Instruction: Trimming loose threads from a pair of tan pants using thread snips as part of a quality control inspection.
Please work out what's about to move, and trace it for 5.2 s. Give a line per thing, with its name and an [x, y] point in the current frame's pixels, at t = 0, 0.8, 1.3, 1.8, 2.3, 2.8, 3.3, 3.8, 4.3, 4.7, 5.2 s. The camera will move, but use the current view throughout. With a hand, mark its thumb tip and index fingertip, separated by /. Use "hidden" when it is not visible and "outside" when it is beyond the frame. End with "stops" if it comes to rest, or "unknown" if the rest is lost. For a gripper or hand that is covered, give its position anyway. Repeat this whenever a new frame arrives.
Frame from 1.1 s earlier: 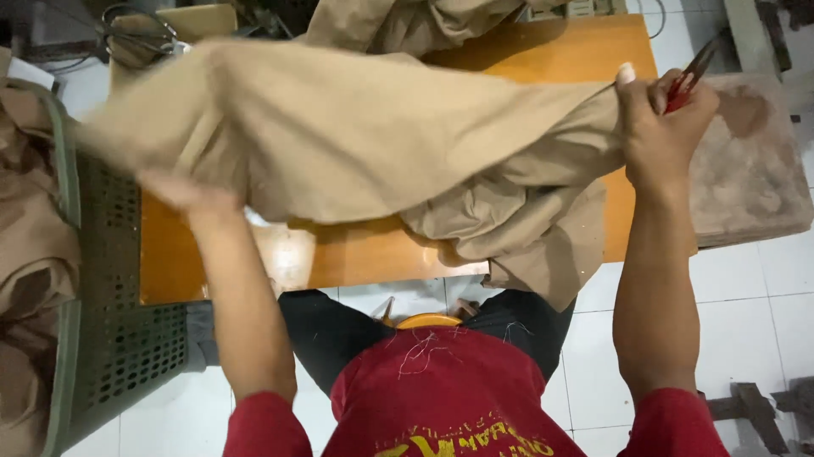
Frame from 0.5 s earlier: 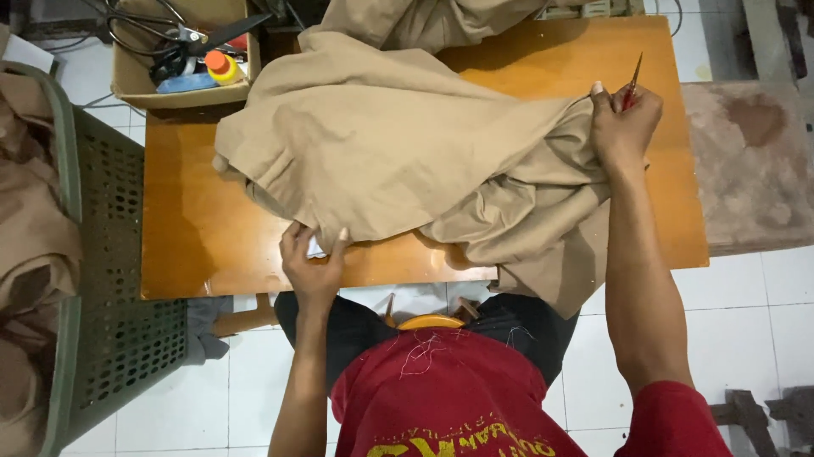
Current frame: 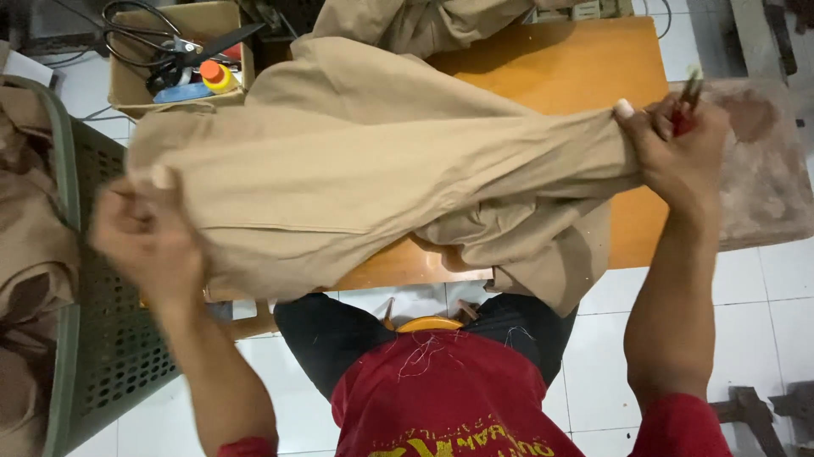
red thread snips: [687, 108] [647, 123] [654, 132] [509, 213] [403, 235] [437, 315] [633, 168] [635, 186] [604, 176] [612, 182] [614, 182]
left hand: [162, 168]/[154, 188] [289, 222]/[303, 228] [292, 204]/[298, 186] [316, 230]/[307, 258] [337, 251]/[329, 271] [291, 230]/[297, 252] [225, 225]/[229, 255] [191, 195]/[188, 238] [224, 192]/[207, 188] [417, 218]/[401, 192] [481, 205]/[474, 206]
right hand: [625, 103]/[669, 144] [608, 120]/[643, 149] [619, 132]/[651, 159] [486, 212]/[480, 202] [353, 234]/[349, 224] [422, 345]/[423, 334] [584, 162]/[608, 124] [591, 174]/[593, 177] [567, 163]/[567, 162] [564, 169]/[563, 175] [564, 170]/[568, 171]

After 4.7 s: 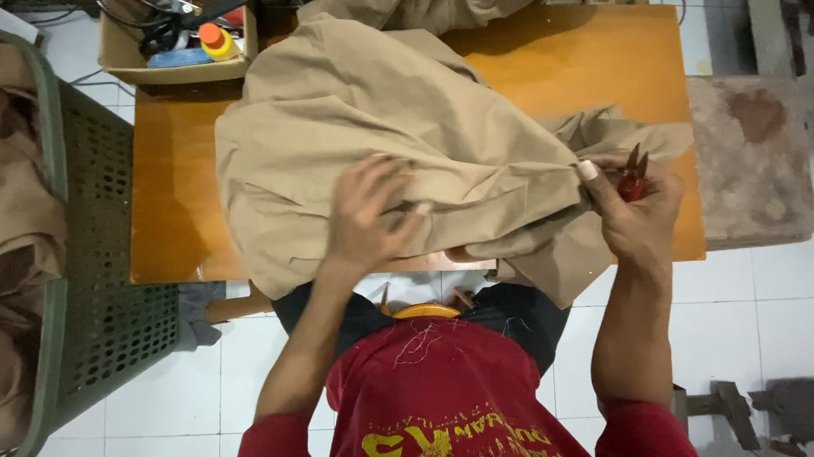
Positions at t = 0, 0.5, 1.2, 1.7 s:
red thread snips: [632, 178] [637, 178] [533, 268] [550, 276]
left hand: [427, 206]/[411, 177] [496, 196]/[488, 196] [482, 207]/[487, 216] [478, 213]/[481, 222]
right hand: [582, 162]/[581, 168] [585, 163]/[588, 165] [490, 234]/[508, 217] [513, 237]/[515, 237]

